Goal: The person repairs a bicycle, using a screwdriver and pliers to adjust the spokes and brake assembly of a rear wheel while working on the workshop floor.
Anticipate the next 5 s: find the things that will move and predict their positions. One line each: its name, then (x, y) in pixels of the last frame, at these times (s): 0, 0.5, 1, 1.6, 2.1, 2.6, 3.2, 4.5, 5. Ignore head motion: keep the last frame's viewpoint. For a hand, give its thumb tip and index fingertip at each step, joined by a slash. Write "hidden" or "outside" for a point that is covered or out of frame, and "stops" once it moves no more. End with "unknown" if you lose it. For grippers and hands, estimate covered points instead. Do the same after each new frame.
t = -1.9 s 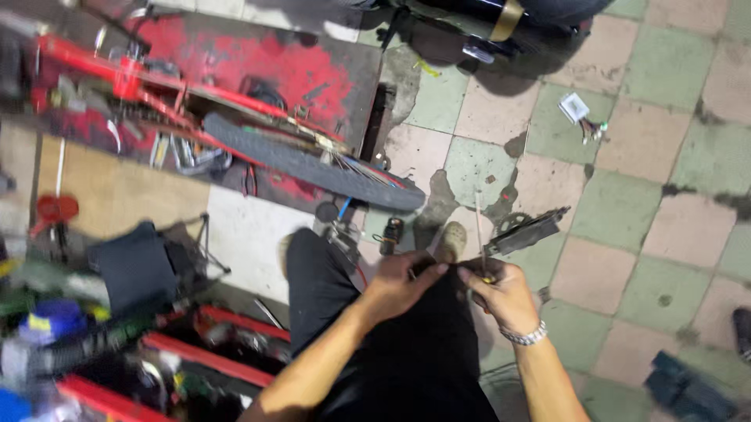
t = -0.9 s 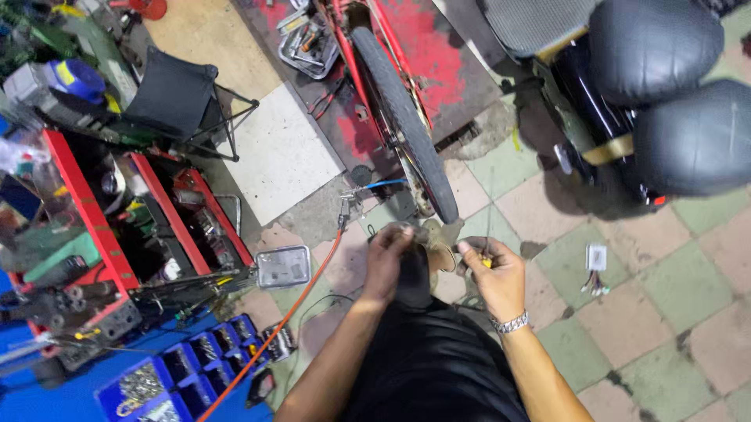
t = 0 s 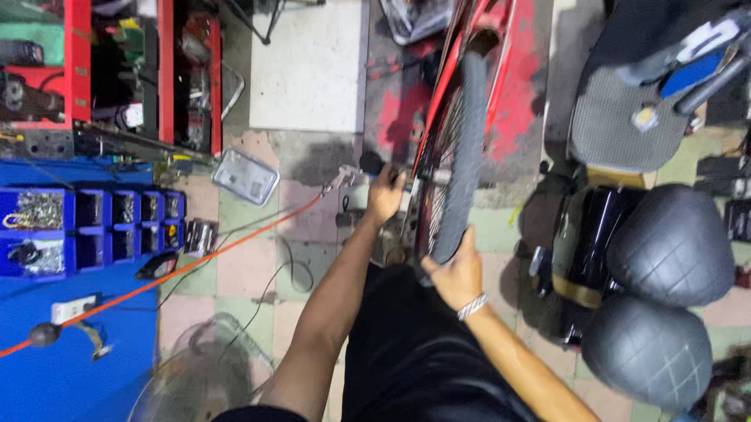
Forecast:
yellow-handled screwdriver: hidden hidden hidden hidden hidden hidden hidden (492, 260) (500, 222)
bicycle chain: hidden (435, 95) (442, 90) (438, 91) (443, 86) (436, 99) (448, 68) stops
left hand: (403, 175)/(393, 166) (395, 161)/(385, 157) (429, 163)/(427, 168) (420, 145)/(418, 140) (419, 156)/(413, 152) (412, 181)/(403, 170) (420, 189)/(403, 177) (393, 247)/(392, 250) (392, 252)/(392, 254)
right hand: (422, 255)/(454, 228) (415, 256)/(450, 222) (416, 257)/(449, 221) (417, 259)/(451, 218) (416, 259)/(448, 220) (414, 255)/(444, 220) (423, 258)/(444, 219) (485, 257)/(481, 245) (496, 204)/(491, 199)

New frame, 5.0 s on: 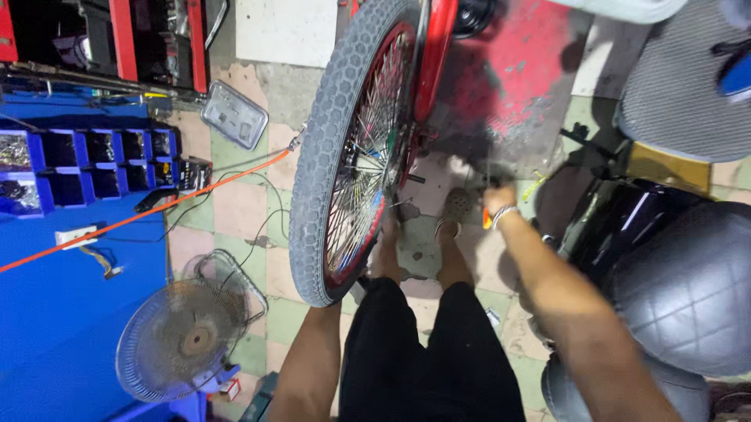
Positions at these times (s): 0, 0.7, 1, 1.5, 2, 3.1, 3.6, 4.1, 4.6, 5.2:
left hand: (348, 233)/(352, 233) (337, 235)/(341, 236) (333, 241)/(337, 243) (348, 243)/(351, 245) (311, 209)/(319, 217) (338, 159)/(338, 149) (339, 159)/(332, 147) (339, 158)/(343, 155) (331, 158)/(332, 154) (330, 160)/(333, 158)
right hand: (485, 188)/(481, 181) (389, 203)/(369, 211) (390, 205)/(380, 207) (385, 218)/(377, 215) (437, 219)/(434, 217) (416, 259)/(415, 253) (421, 260)/(421, 254) stops

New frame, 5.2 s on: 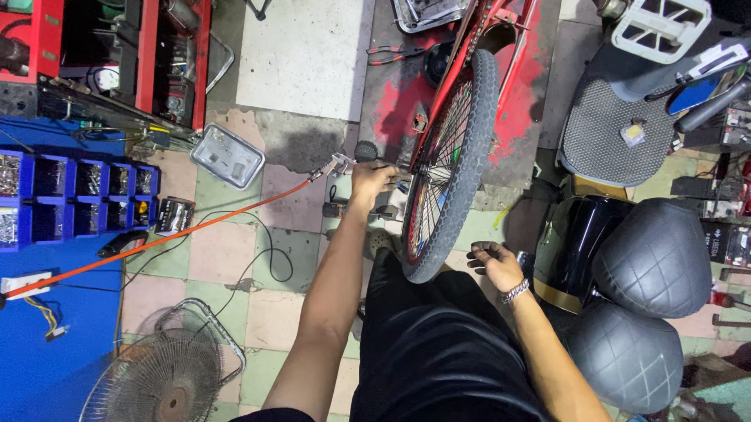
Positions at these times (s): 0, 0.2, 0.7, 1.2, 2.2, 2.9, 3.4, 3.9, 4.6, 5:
right hand: (477, 249)/(473, 248) (477, 249)/(473, 248) (476, 250)/(472, 249) (470, 243)/(465, 240) (475, 249)/(471, 246) (477, 251)/(473, 248) (482, 231)/(476, 228) (475, 186)/(470, 184) (474, 184)/(471, 184) (472, 178)/(469, 179)

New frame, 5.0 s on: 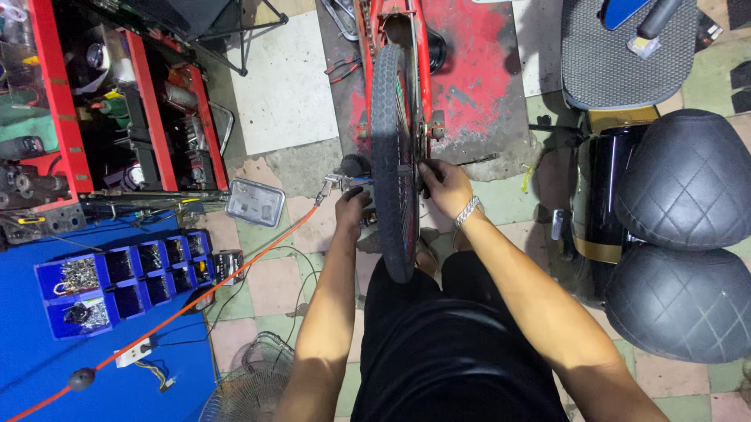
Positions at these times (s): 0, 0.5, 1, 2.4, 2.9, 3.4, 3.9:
bicycle rear wheel with grey tire: (395, 163) (394, 150) (391, 143) (256, 186) stops
left hand: (367, 190)/(364, 184) (415, 223)/(384, 191) (407, 210)/(382, 180) (516, 259)/(508, 248) (460, 206)/(456, 203) (461, 161)/(458, 158) (466, 144)/(466, 137)
right hand: (424, 167)/(426, 167) (426, 173)/(423, 178) (425, 172)/(422, 170) (506, 238)/(507, 238) (462, 199)/(459, 197) (453, 190)/(453, 186) (446, 196)/(450, 189)

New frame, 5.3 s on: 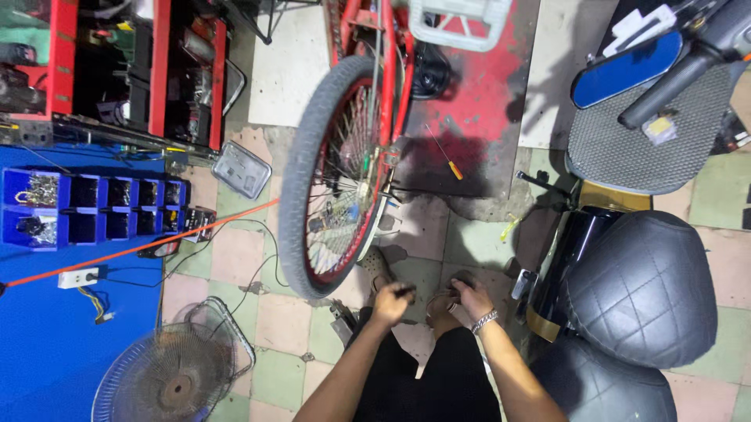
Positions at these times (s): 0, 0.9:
left hand: (412, 292)/(412, 287) (361, 329)/(367, 307)
right hand: (454, 280)/(450, 277) (381, 244)/(378, 233)

